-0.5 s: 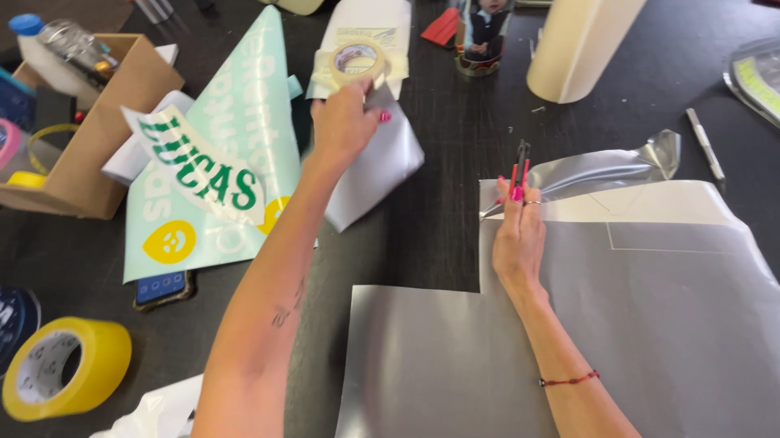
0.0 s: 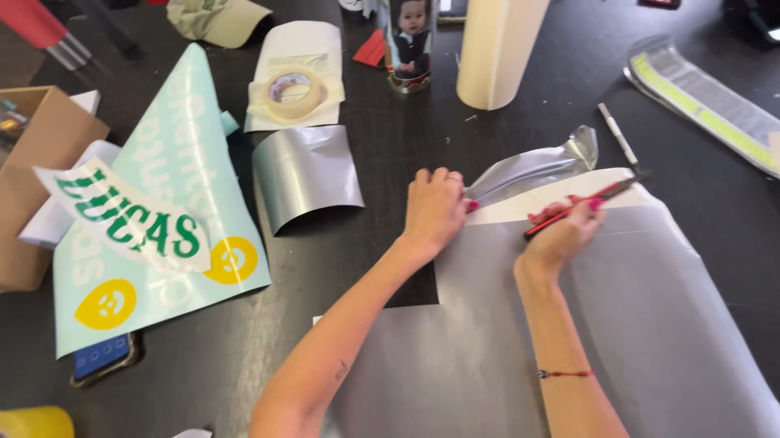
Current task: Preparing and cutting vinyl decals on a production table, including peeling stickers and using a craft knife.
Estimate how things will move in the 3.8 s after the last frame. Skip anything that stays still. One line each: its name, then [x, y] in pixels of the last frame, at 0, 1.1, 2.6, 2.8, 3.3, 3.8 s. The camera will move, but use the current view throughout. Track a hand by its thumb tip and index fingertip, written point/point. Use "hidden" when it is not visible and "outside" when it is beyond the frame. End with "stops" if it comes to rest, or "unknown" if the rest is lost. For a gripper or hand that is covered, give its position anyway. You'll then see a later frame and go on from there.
long silver vinyl strip: [534, 168] hidden outside outside outside outside
red craft knife: [585, 204] [551, 181] [209, 432] [215, 432] stops
large silver vinyl sheet: [542, 328] [542, 328] [542, 328] [542, 328] [522, 332] [539, 328]
right hand: [590, 199]/[571, 203] [534, 199]/[562, 184] outside outside outside outside

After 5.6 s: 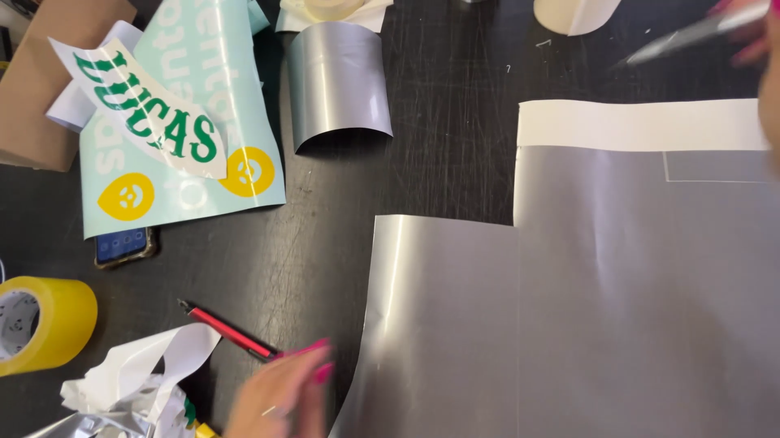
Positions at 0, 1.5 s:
left hand: [309, 364]/[313, 348] [481, 410]/[498, 412]

